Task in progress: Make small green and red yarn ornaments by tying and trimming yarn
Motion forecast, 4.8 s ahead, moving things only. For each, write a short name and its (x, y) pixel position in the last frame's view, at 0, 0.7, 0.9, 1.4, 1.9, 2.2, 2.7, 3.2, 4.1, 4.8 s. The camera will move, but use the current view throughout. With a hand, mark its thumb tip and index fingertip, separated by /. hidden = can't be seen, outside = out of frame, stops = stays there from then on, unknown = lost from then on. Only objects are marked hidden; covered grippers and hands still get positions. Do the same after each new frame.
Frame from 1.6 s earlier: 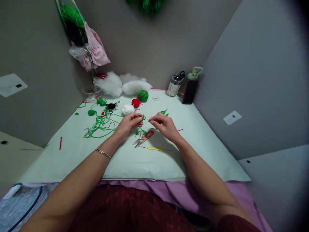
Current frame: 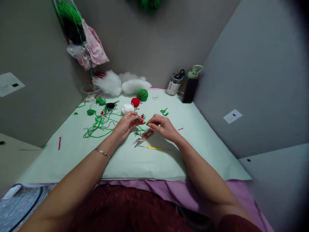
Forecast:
small green and red crocheted ornament: (141, 121) (145, 119) (145, 119) (146, 120) (146, 122) (146, 121) (146, 121) (147, 124) (147, 129) (144, 126)
black yarn strand on a needle: (151, 130) (153, 128) (155, 128) (155, 127) (155, 128) (155, 128) (156, 128) (156, 128) (154, 123) (168, 115)
left hand: (140, 116)/(137, 115) (145, 118)/(146, 118) (144, 118)/(145, 118) (146, 120)/(146, 118) (147, 121)/(146, 120) (147, 121)/(146, 120) (146, 120)/(146, 119) (147, 122)/(147, 122) (149, 129)/(147, 128) (146, 124)/(144, 124)
right hand: (148, 124)/(147, 126) (150, 122)/(148, 122) (150, 122)/(147, 121) (150, 122)/(148, 121) (151, 122)/(148, 122) (149, 122)/(148, 122) (151, 122)/(147, 121) (151, 124)/(149, 123) (163, 107)/(163, 110) (199, 105)/(199, 106)

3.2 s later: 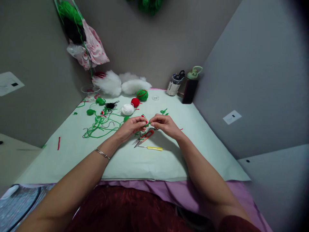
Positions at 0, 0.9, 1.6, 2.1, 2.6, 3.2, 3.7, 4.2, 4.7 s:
black yarn strand on a needle: (155, 129) (154, 123) (168, 116) (154, 125) (152, 124) (159, 119) (161, 117) (163, 115) (163, 115)
left hand: (148, 123)/(147, 123) (149, 129)/(147, 129) (146, 124)/(144, 124) (147, 125)/(145, 125) stops
right hand: (151, 124)/(149, 124) (163, 108)/(163, 110) (198, 105)/(199, 107) (156, 118)/(153, 116) (155, 119)/(154, 122) (165, 112)/(164, 113) (168, 110)/(167, 111) (171, 108)/(170, 109) (171, 108)/(171, 109)

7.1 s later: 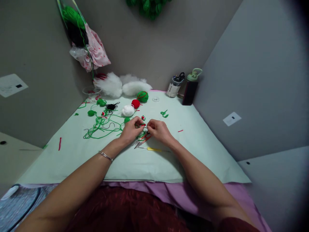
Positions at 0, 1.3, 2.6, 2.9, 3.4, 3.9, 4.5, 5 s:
black yarn strand on a needle: (147, 131) (145, 130) (151, 131) (162, 120) (162, 131) (156, 131) (162, 125) (161, 126)
left hand: (144, 127)/(143, 125) (143, 122)/(141, 121) (149, 129)/(149, 127) (149, 127)/(146, 126) (148, 127)/(146, 125) (148, 127)/(147, 125) (148, 128)/(147, 125) (147, 122)/(145, 122)
right hand: (149, 128)/(148, 130) (145, 130)/(148, 135) (154, 118)/(155, 120) (176, 107)/(179, 111) (166, 112)/(164, 111) (155, 122)/(155, 124) (165, 119)/(163, 119) (160, 120)/(156, 116)

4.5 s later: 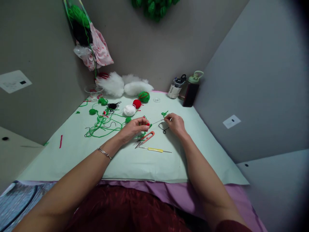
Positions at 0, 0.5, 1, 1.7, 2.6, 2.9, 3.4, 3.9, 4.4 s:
black yarn strand on a needle: (163, 126) (162, 127) (158, 133) (157, 130) (158, 131) (158, 132) (159, 131) (157, 132) (157, 130)
left hand: (150, 128)/(149, 125) (149, 123)/(147, 122) (150, 123)/(147, 124) (146, 120)/(144, 122) stops
right hand: (166, 119)/(164, 120) (161, 120)/(157, 117) (152, 122)/(152, 126) (153, 123)/(151, 125) (153, 124)/(152, 127) (153, 124)/(152, 126) (152, 123)/(152, 124) (152, 124)/(153, 126) (154, 123)/(152, 124)

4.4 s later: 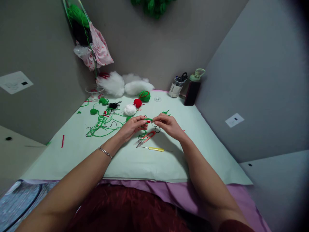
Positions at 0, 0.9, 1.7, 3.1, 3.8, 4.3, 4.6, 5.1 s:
small green and red crocheted ornament: (149, 121) (149, 121) (149, 121) (133, 112) (143, 117) (142, 117) (143, 117) (145, 119)
black yarn strand on a needle: (157, 129) (158, 129) (156, 130) (168, 112) (144, 130) (141, 131) (142, 135) (142, 135)
left hand: (148, 121)/(148, 121) (148, 122)/(149, 121) (149, 122)/(147, 122) (133, 114)/(131, 114) (143, 119)/(141, 119) (143, 119)/(140, 119) (144, 118)/(142, 116) (146, 120)/(142, 118)
right hand: (154, 122)/(153, 123) (155, 123)/(153, 123) (152, 122)/(152, 121) (208, 99)/(210, 110) (147, 124)/(146, 128) (144, 138)/(141, 139) (152, 126)/(150, 124) (149, 125)/(150, 129)

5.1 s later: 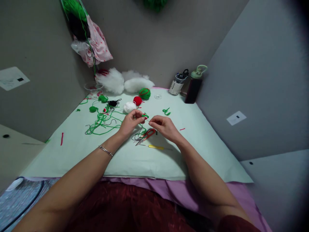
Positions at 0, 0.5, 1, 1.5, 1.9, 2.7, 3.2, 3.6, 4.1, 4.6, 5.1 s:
small green and red crocheted ornament: (145, 117) (146, 118) (146, 118) (147, 119) (149, 121) (152, 124) (150, 122) (151, 122) (151, 122) stops
black yarn strand on a needle: (142, 133) (143, 134) (144, 134) (144, 134) (145, 134) (158, 119) (164, 128) (159, 127) (163, 121) (158, 126) (156, 124)
left hand: (146, 118)/(142, 116) (147, 120)/(144, 118) (147, 121)/(144, 119) (146, 121)/(146, 120) (149, 122)/(147, 120) (151, 125)/(150, 123) (149, 122)/(149, 119) (150, 122)/(149, 120) (149, 122)/(148, 119) (149, 119)/(146, 119) (149, 120)/(147, 121)
right hand: (149, 123)/(150, 127) (150, 123)/(151, 127) (150, 125)/(151, 128) (147, 123)/(150, 127) (151, 121)/(153, 127) (174, 106)/(177, 108) (171, 110)/(169, 107) (156, 120)/(156, 122) (169, 110)/(168, 113) (150, 122)/(149, 121) (157, 115)/(153, 115)

